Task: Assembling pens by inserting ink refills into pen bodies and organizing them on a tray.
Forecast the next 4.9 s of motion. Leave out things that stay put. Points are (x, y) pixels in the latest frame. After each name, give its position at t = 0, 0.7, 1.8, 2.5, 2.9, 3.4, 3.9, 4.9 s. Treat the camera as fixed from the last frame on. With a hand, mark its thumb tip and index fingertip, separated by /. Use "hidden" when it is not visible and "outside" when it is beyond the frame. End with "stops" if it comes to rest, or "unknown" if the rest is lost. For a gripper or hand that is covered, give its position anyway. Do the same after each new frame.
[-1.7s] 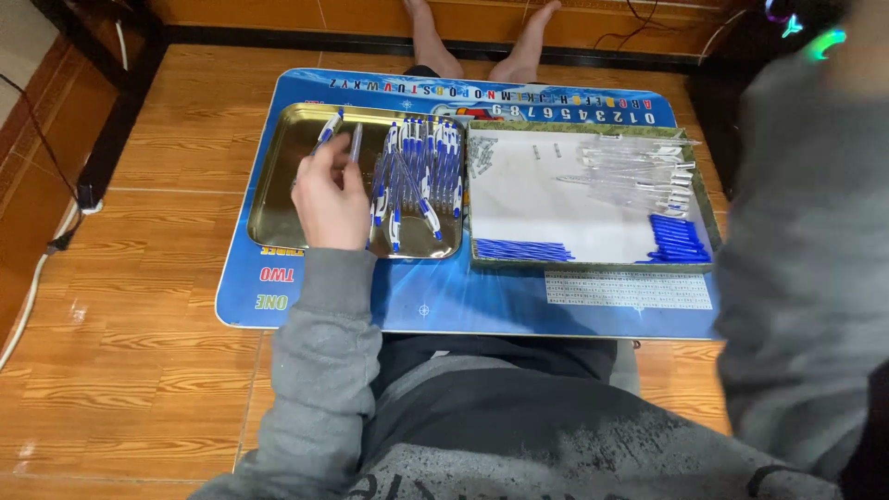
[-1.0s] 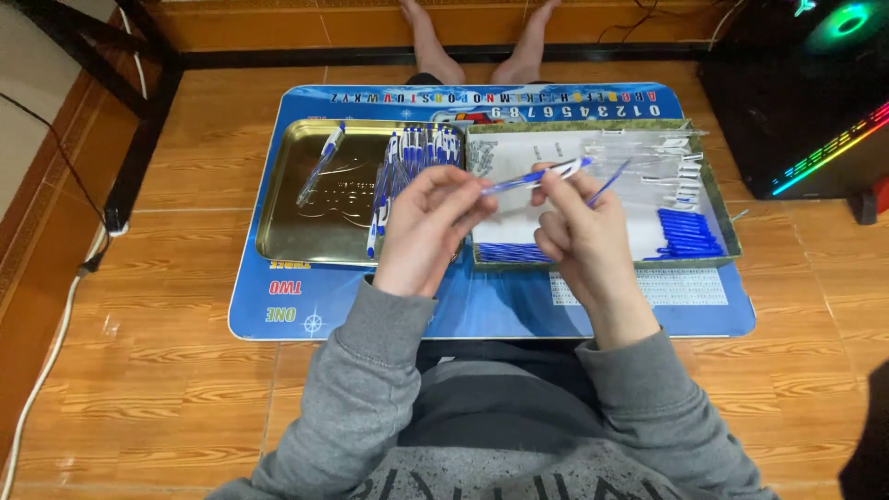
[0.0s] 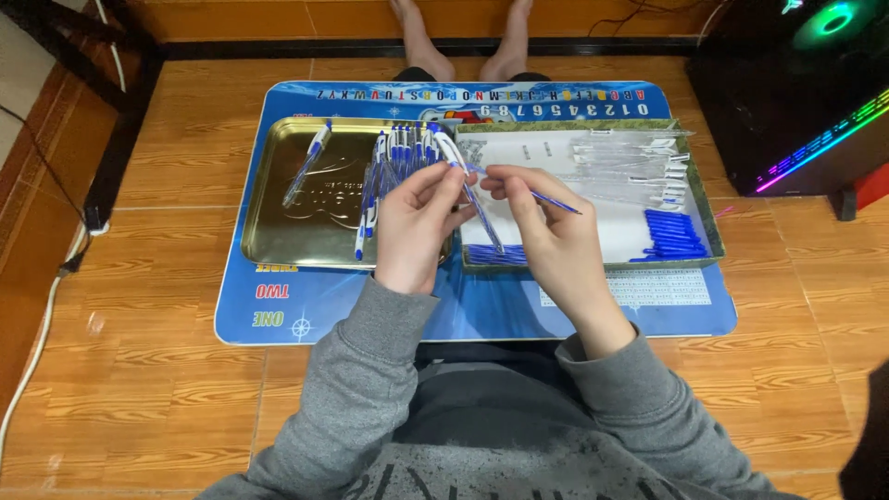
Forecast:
thin blue ink refill: (535, 193) (554, 177) (689, 178) (633, 194) (596, 204) (717, 60) (634, 139) (585, 69)
clear pen barrel with white clip: (468, 192) (496, 195) (482, 221) (485, 216) (525, 193) (613, 86) hidden hidden
thin blue ink refill: hidden hidden hidden hidden hidden (523, 171) (478, 151) (482, 159)
left hand: (460, 173)/(460, 165) (502, 194)/(491, 176) (482, 216)/(482, 158) (433, 188)/(438, 166) (451, 192)/(458, 178) (479, 216)/(491, 205) (446, 202)/(459, 188) (466, 212)/(470, 208)
right hand: (509, 181)/(483, 174) (549, 164)/(516, 181) (667, 190)/(668, 179) (670, 239)/(670, 228) (532, 220)/(532, 177) (640, 70)/(622, 74) (629, 142)/(628, 126) (533, 96)/(520, 97)

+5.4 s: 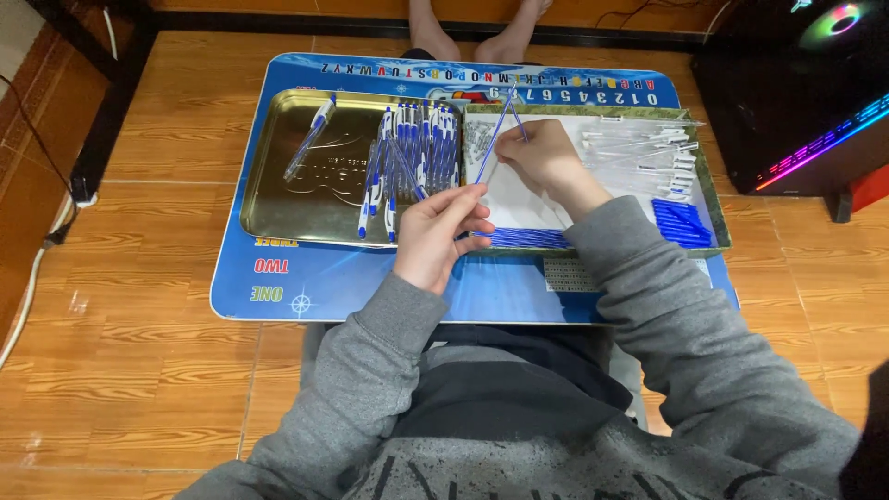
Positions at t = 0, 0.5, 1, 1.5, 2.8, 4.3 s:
thin blue ink refill: (520, 125) (527, 109) (544, 140) (535, 205) (550, 193) (612, 146)
thin blue ink refill: (492, 142) (485, 137) (503, 149) (510, 229) hidden hidden
clear pen barrel with white clip: hidden hidden hidden (367, 196) hidden (543, 190)
left hand: (474, 193)/(479, 188) (468, 191)/(476, 186) (463, 184)/(478, 181) (454, 184)/(472, 181) (361, 170)/(359, 158) (511, 207)/(516, 195)
right hand: (501, 151)/(495, 147) (510, 123)/(496, 127) (514, 165)/(512, 153) (533, 223)/(531, 218) (546, 204)/(541, 204) (576, 157)/(560, 159)

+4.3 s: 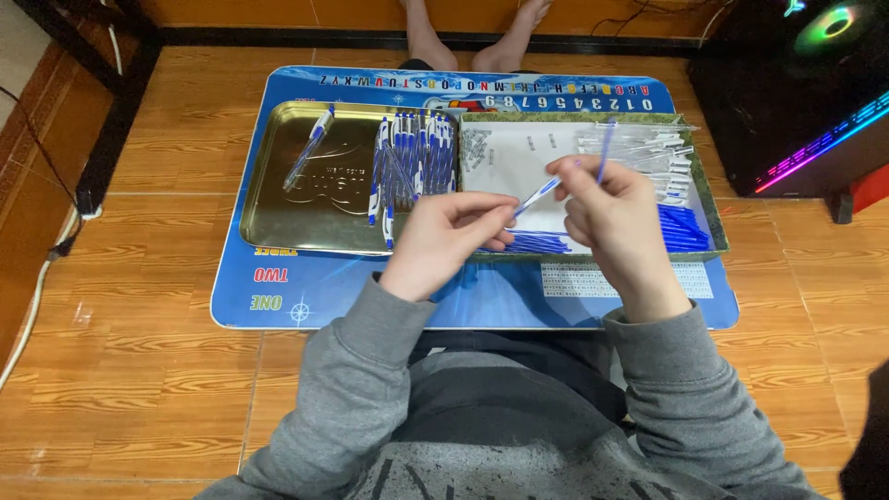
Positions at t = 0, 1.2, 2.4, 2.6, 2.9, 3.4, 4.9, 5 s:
thin blue ink refill: (604, 153) (553, 197) (594, 158) (575, 164) (637, 136) (674, 228) (600, 163) (628, 138)
clear pen barrel with white clip: (536, 197) (491, 203) (492, 207) (499, 207) (496, 222) (470, 207) (564, 165) (590, 134)
blue pen plunger: hidden hidden (512, 161) (527, 173) (554, 168) (664, 231) hidden hidden
left hand: (506, 214)/(511, 202) (475, 179)/(471, 173) (507, 203)/(497, 182) (517, 209)/(505, 189) (520, 214)/(518, 199) (470, 184)/(481, 173) (499, 211)/(509, 211) (504, 220)/(517, 222)
right hand: (569, 164)/(554, 166) (528, 189)/(502, 184) (571, 161)/(537, 148) (538, 181)/(520, 171) (587, 145)/(568, 141) (661, 237)/(663, 226) (557, 176)/(549, 164) (583, 147)/(571, 137)

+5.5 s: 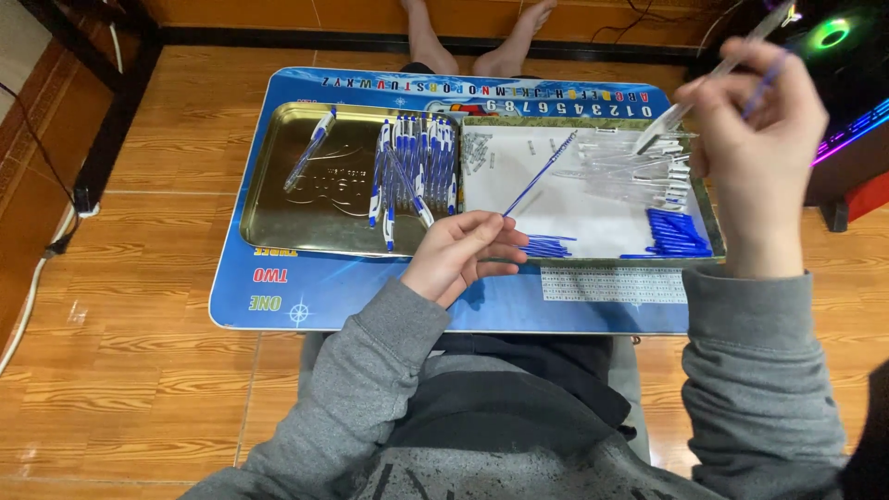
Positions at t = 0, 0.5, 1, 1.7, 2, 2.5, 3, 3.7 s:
thin blue ink refill: (763, 87) (656, 169) (656, 172) (607, 148) (596, 72) (507, 123) (519, 123) (547, 212)
clear pen barrel with white clip: (711, 79) (640, 154) hidden hidden hidden hidden hidden hidden
thin blue ink refill: (539, 175) (529, 168) (518, 163) (546, 180) (527, 170) (524, 173) (491, 173) (523, 223)
left hand: (495, 222)/(511, 224) (490, 216)/(506, 216) (488, 212)/(505, 206) (516, 228)/(524, 227) (509, 224)/(515, 225) (511, 225)/(516, 226) (498, 214)/(504, 216) (405, 193)/(407, 171)
right hand: (706, 91)/(727, 52) (651, 184)/(650, 165) (651, 196)/(651, 174) (585, 157)/(560, 150) (564, 101)/(545, 104) (487, 147)/(488, 164) (496, 138)/(491, 158) (533, 231)/(534, 223)

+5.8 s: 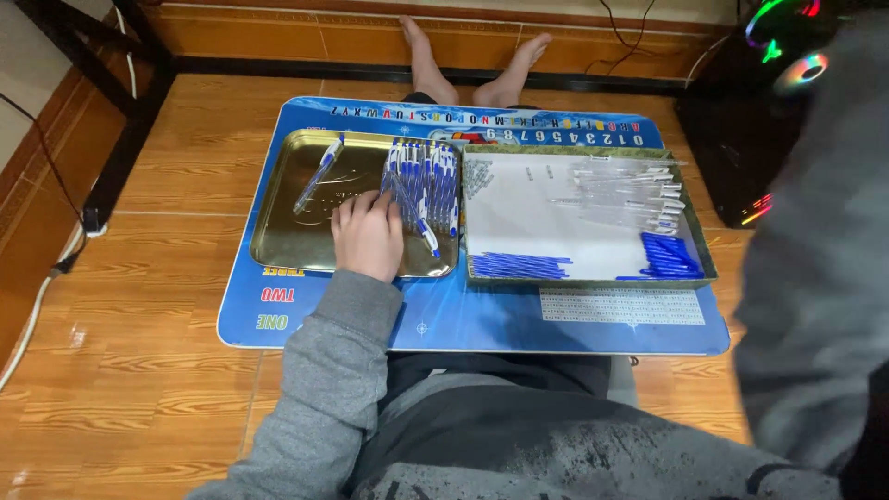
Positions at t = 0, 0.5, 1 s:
thin blue ink refill: hidden (642, 185) (563, 214)
clear pen with blue and white top: (385, 194) (364, 180) (523, 220)
left hand: (394, 208)/(390, 197) (358, 203)/(355, 180) (494, 240)/(503, 218)

